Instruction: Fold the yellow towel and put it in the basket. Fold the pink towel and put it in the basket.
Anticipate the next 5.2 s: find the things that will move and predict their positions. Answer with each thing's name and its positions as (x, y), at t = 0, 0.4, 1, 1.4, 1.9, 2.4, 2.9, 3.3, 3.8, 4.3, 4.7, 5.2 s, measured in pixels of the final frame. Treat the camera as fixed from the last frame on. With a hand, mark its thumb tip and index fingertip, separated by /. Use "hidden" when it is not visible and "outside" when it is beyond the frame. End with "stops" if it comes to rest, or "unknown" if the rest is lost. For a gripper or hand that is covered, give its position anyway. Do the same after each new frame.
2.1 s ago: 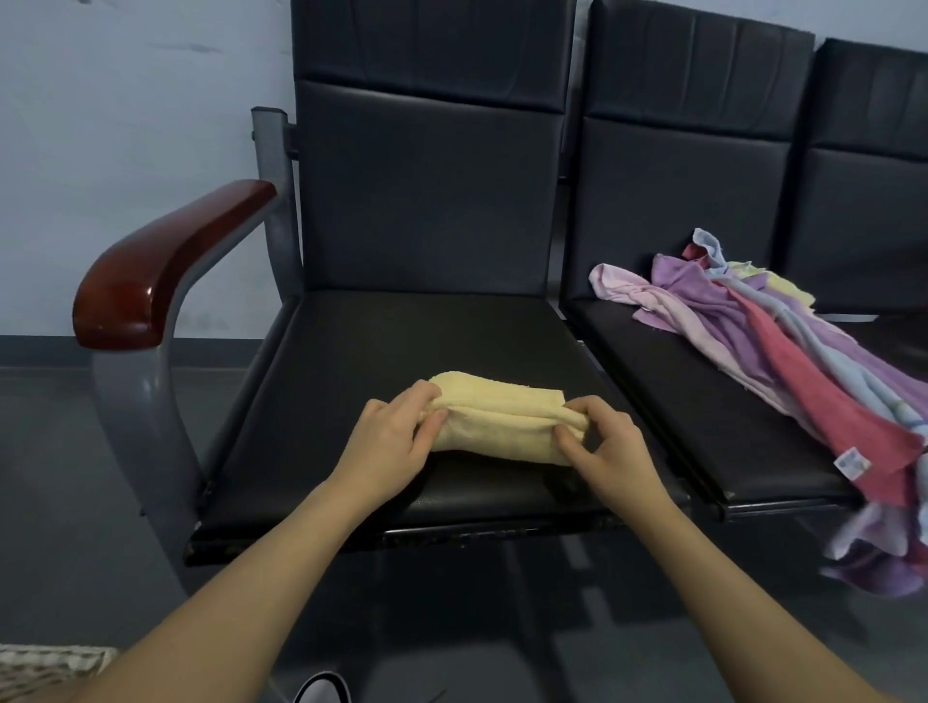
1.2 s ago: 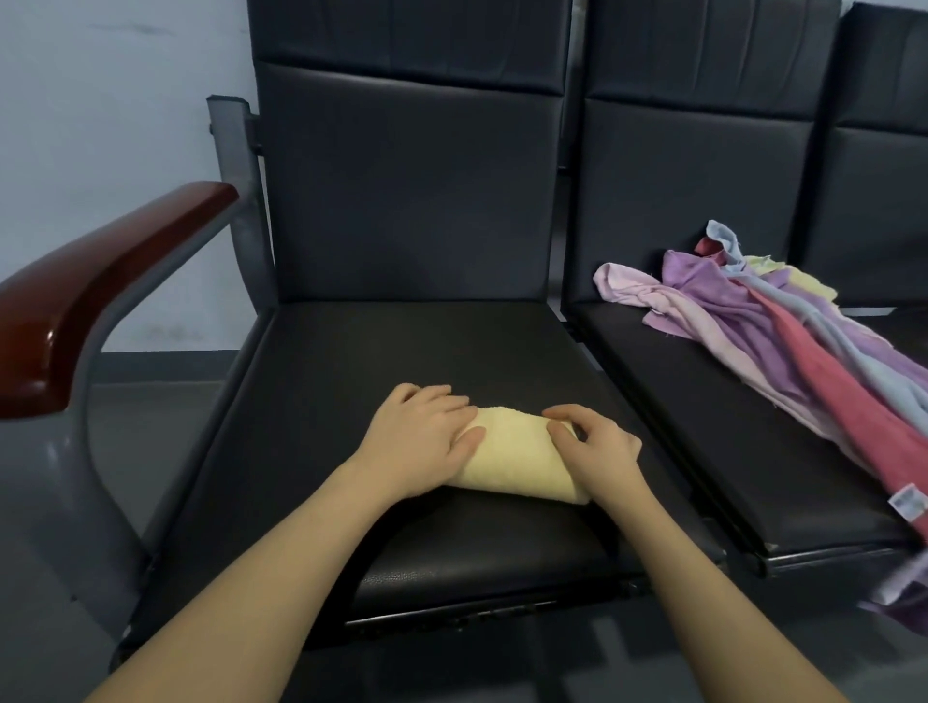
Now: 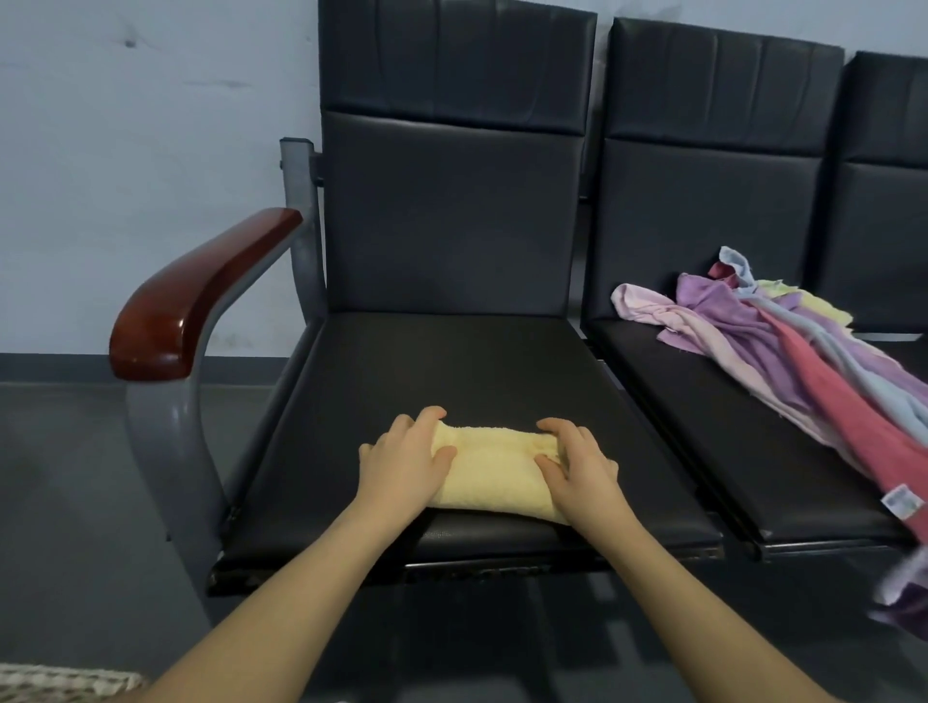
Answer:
yellow towel: (496, 471) (497, 461) (27, 475) outside outside outside outside outside outside hidden hidden hidden
left hand: (447, 440)/(440, 403) (447, 416)/(445, 373) (32, 382)/(25, 318) outside outside outside outside outside outside (462, 402)/(471, 370) (711, 371)/(709, 354) (792, 381)/(789, 357)
right hand: (540, 455)/(534, 423) (543, 437)/(533, 414) (221, 383)/(207, 356) outside outside outside outside outside outside (536, 418)/(528, 406) (779, 401)/(770, 394) (817, 372)/(838, 345)

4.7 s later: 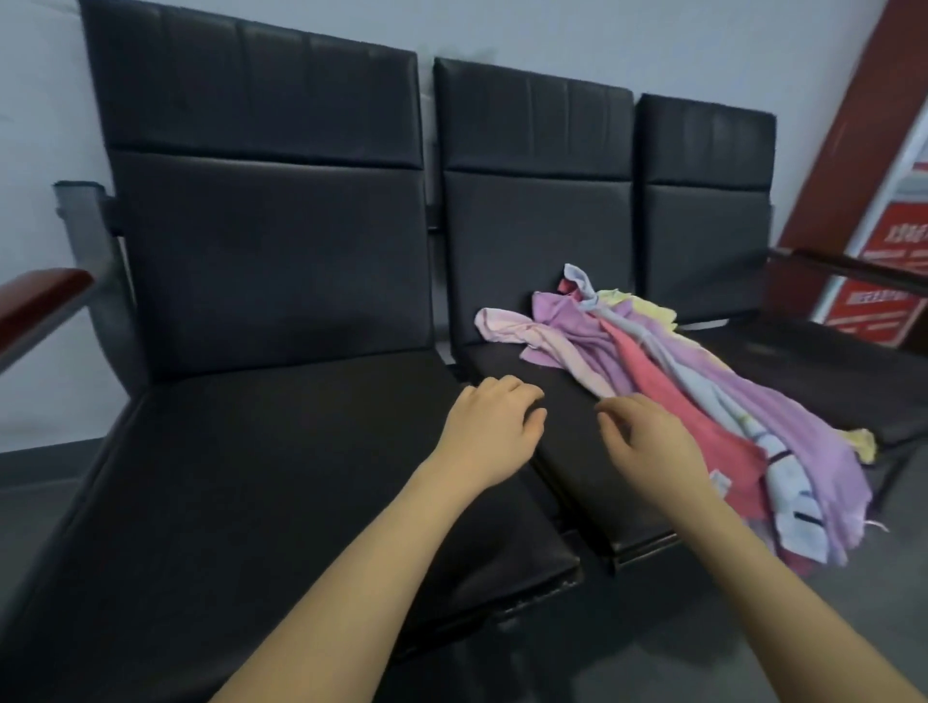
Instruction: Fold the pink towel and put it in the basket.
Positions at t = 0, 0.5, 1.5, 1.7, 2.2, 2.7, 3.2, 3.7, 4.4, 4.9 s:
coral pink towel: (679, 410) (679, 410) (679, 410) (679, 410) (589, 414) (588, 418) (589, 432) (613, 407) (461, 440) (430, 497)
left hand: (541, 405)/(542, 385) (626, 388)/(622, 366) (574, 417)/(577, 396) (562, 415)/(565, 393) (576, 403)/(581, 391) (572, 398)/(579, 395) (574, 410)/(559, 390) (575, 296)/(582, 278) (371, 326)/(378, 311) (295, 480)/(289, 462)
right hand: (605, 421)/(599, 414) (645, 376)/(659, 348) (605, 418)/(591, 401) (593, 418)/(586, 407) (602, 412)/(600, 409) (586, 404)/(577, 405) (609, 402)/(607, 399) (637, 318)/(624, 314) (474, 344)/(457, 335) (388, 469)/(385, 464)

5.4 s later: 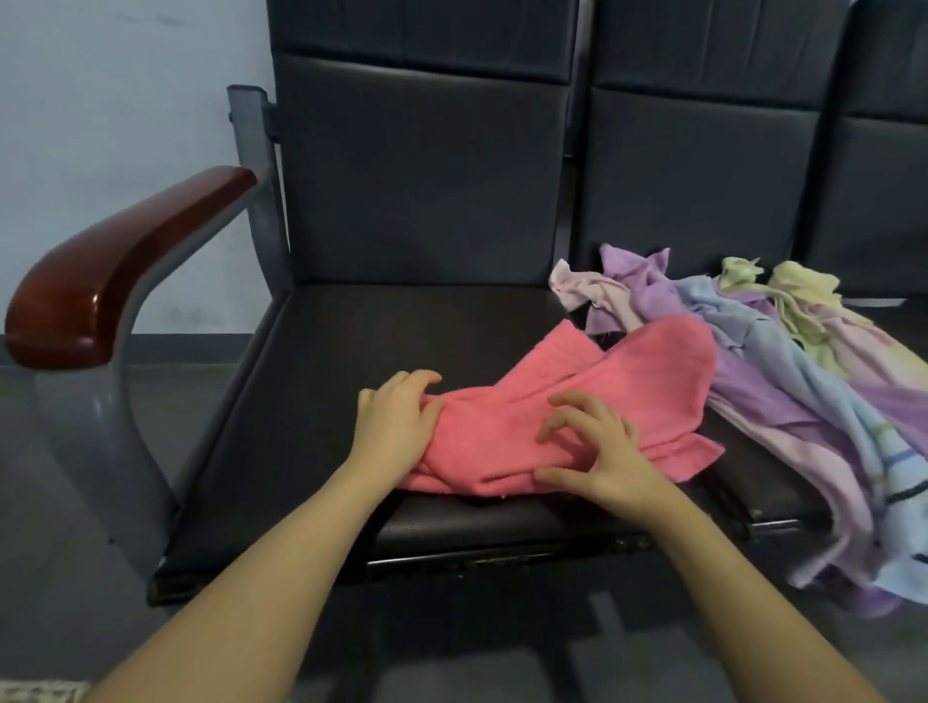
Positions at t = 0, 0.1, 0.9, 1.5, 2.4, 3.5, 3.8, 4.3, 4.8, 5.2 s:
coral pink towel: (566, 417) (562, 414) (522, 434) (549, 427) (542, 422) (505, 437) (517, 430) (488, 438) (502, 398) (430, 280)
left hand: (438, 392)/(438, 371) (442, 383)/(444, 360) (470, 372)/(475, 357) (546, 406)/(530, 391) (525, 362)/(524, 362) (450, 460)/(441, 450) (414, 409)/(404, 395) (420, 339)/(442, 325) (358, 123)/(367, 89) outside
right hand: (534, 478)/(540, 451) (536, 459)/(540, 457) (513, 356)/(516, 347) (555, 415)/(551, 409) (546, 367)/(544, 345) (499, 384)/(483, 382) (470, 401)/(465, 396) (504, 357)/(489, 349) (639, 135)/(639, 97) outside

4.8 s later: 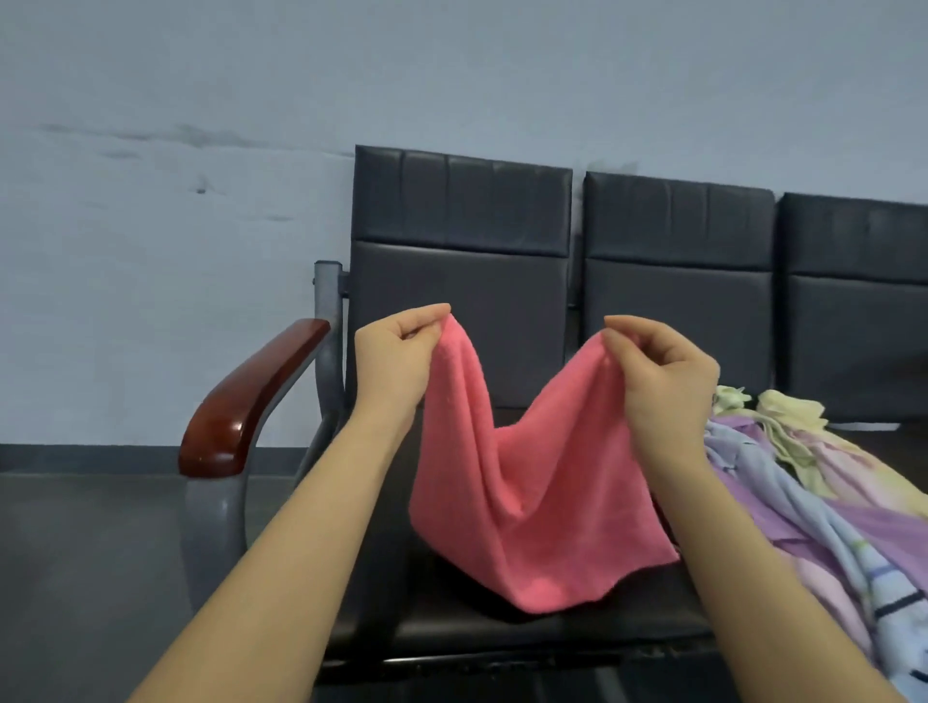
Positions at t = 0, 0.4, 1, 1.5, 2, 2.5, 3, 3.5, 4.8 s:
coral pink towel: (534, 500) (495, 429) (510, 417) (515, 468) (500, 517) (499, 405) (488, 413) (482, 506) (475, 510)
left hand: (439, 323)/(445, 304) (396, 202)/(384, 158) (342, 246)/(361, 187) (347, 319)/(355, 311) (371, 374)/(371, 384) (392, 285)/(397, 292) (372, 372)/(374, 375) (383, 475)/(376, 475) (389, 403)/(388, 411)
right hand: (609, 335)/(607, 316) (701, 222)/(703, 186) (730, 244)/(723, 209) (697, 326)/(699, 296) (641, 407)/(627, 413) (621, 312)/(617, 307) (617, 385)/(609, 378) (598, 477)/(596, 474) (558, 416)/(555, 415)

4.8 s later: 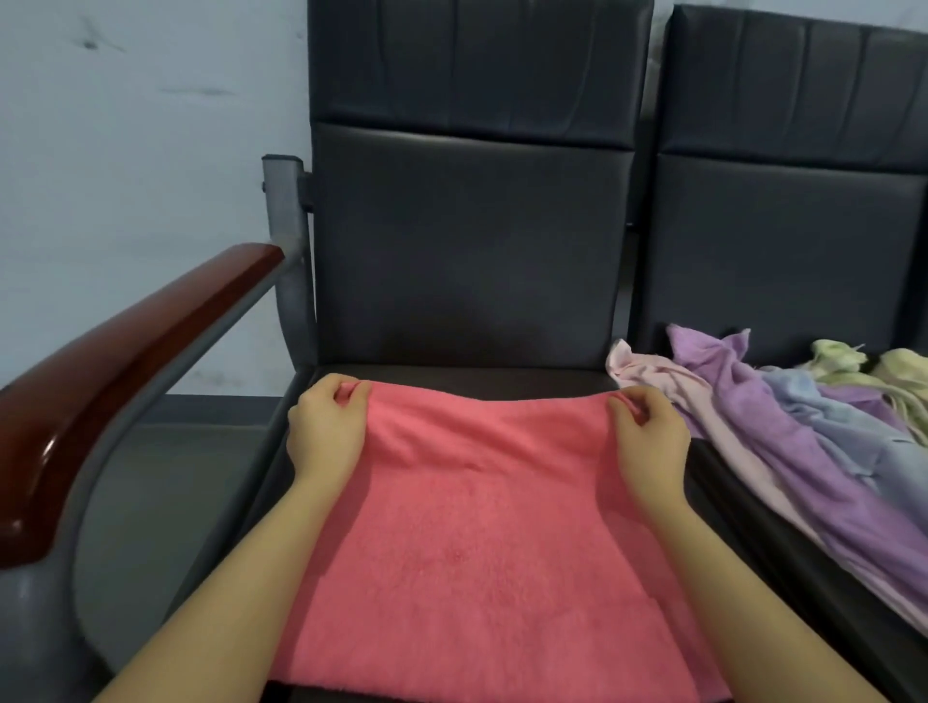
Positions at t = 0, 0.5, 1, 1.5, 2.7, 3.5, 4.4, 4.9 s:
coral pink towel: (490, 544) (477, 556) (478, 559) (497, 545) (567, 609) (525, 530) (527, 475) (528, 602)
left hand: (362, 378)/(363, 389) (347, 413)/(343, 420) (346, 429)/(344, 424) (315, 371)/(316, 380) (200, 268)/(227, 270) (306, 324)/(313, 345) (270, 365)/(287, 370) (324, 497)/(320, 506)
right hand: (617, 401)/(612, 399) (597, 442)/(598, 443) (592, 445)/(594, 433) (640, 379)/(647, 372) outside (756, 379)/(757, 376) (789, 377)/(779, 356) (732, 526)/(714, 509)

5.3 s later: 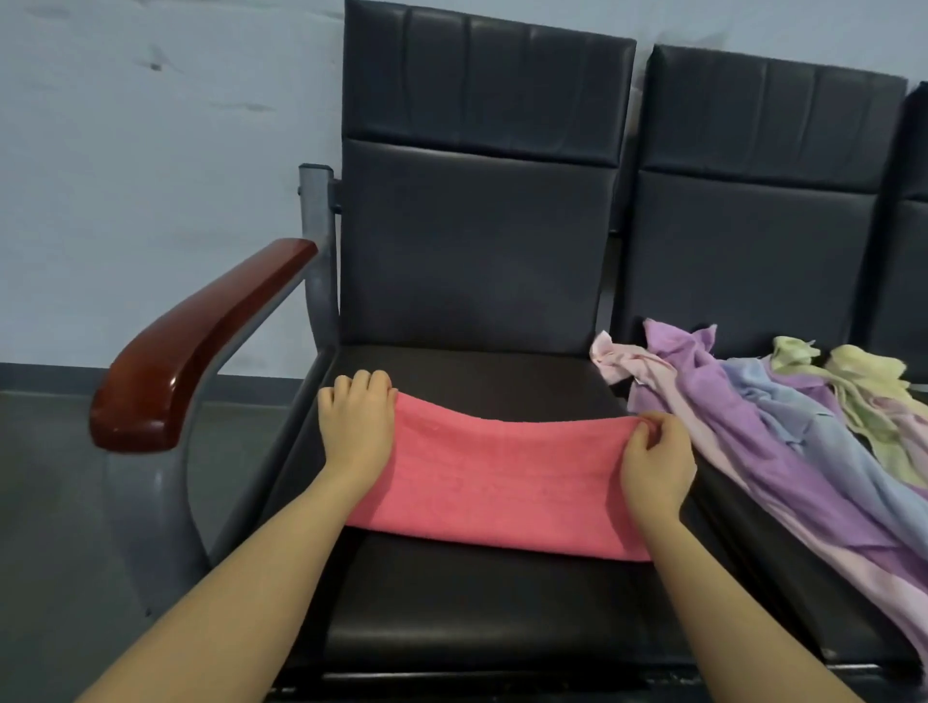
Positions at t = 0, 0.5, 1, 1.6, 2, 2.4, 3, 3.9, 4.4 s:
coral pink towel: (505, 483) (500, 476) (492, 488) (482, 544) (490, 538) (461, 546) (521, 541) (533, 540) (515, 516)
left hand: (387, 390)/(380, 395) (410, 399)/(393, 381) (458, 469)/(450, 438) (394, 483)/(375, 447) (359, 493)/(356, 455) (332, 449)/(342, 420) (528, 457)/(544, 443) (512, 496)/(508, 477) (486, 478)/(491, 452)
right hand: (648, 428)/(640, 421) (604, 426)/(609, 410) (517, 473)/(522, 442) (487, 515)/(485, 480) (466, 529)/(457, 488) (402, 521)/(401, 480) (569, 530)/(562, 510) (567, 467)/(574, 425) (539, 471)/(533, 454)

